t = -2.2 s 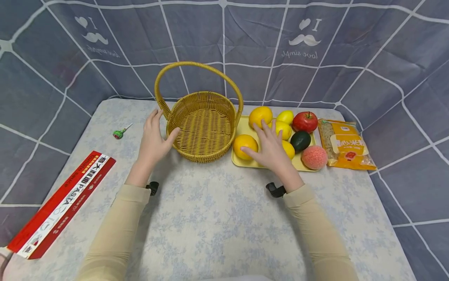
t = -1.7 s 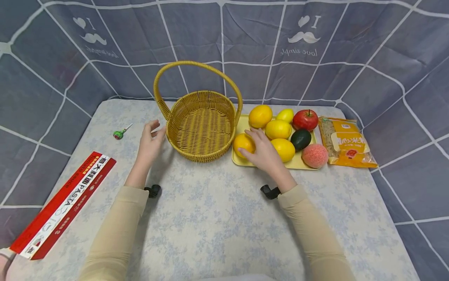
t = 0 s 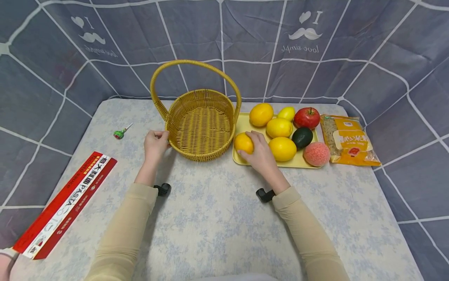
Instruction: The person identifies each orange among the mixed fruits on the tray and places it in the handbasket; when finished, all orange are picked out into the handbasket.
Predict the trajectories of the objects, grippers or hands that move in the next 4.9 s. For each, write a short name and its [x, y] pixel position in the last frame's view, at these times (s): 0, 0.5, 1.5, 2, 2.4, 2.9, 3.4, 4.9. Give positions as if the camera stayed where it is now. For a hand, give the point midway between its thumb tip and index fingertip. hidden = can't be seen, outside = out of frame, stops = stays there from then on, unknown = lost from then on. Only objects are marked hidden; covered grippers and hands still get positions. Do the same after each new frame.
orange: [245, 144] [244, 144] [238, 129] [201, 124] [192, 126] [187, 126] stops
right hand: [241, 141] [241, 142] [236, 126] [198, 120] [188, 122] [184, 124] [188, 123] [269, 141]

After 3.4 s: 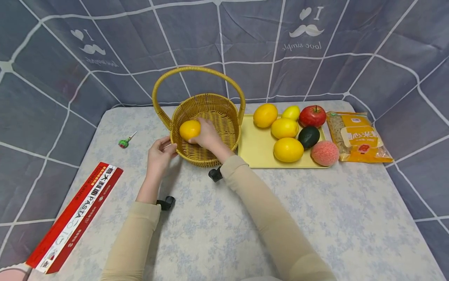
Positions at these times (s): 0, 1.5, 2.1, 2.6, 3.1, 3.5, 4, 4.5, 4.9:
orange: [288, 150] [288, 150] [287, 151] [287, 151] [286, 151] [286, 152] [269, 142] [221, 137] [200, 141]
right hand: [191, 128] [275, 143] [282, 146] [284, 149] [285, 151] [286, 152] [268, 143] [220, 136] [198, 139]

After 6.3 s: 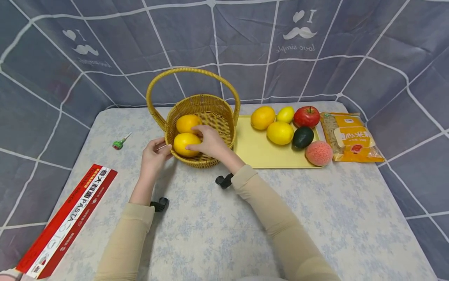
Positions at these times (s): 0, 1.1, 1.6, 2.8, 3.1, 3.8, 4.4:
yellowish orange: [280, 133] [280, 133] [280, 133] [278, 133] [278, 133] [274, 132] [240, 132]
right hand: [186, 138] [264, 128] [278, 124] [277, 129] [277, 131] [274, 130] [240, 130]

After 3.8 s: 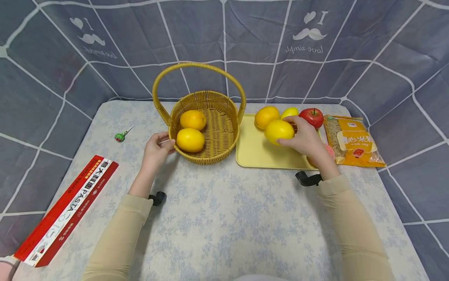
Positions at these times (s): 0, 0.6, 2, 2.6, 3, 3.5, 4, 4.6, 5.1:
yellowish orange: [279, 133] [246, 131] [213, 128] stops
right hand: [279, 130] [246, 129] [210, 125] [210, 125] [212, 126] [225, 126] [249, 122] [270, 111] [270, 109]

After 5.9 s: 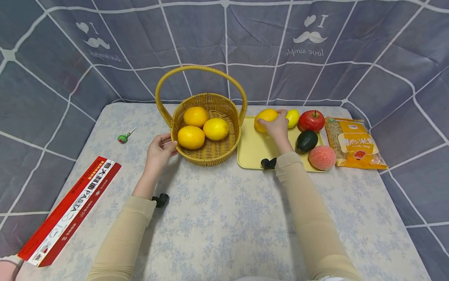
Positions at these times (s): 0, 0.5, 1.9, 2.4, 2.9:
orange: [267, 120] [268, 123] [233, 132] [220, 136] [214, 141]
right hand: [267, 115] [269, 118] [232, 128] [215, 133] [211, 140]

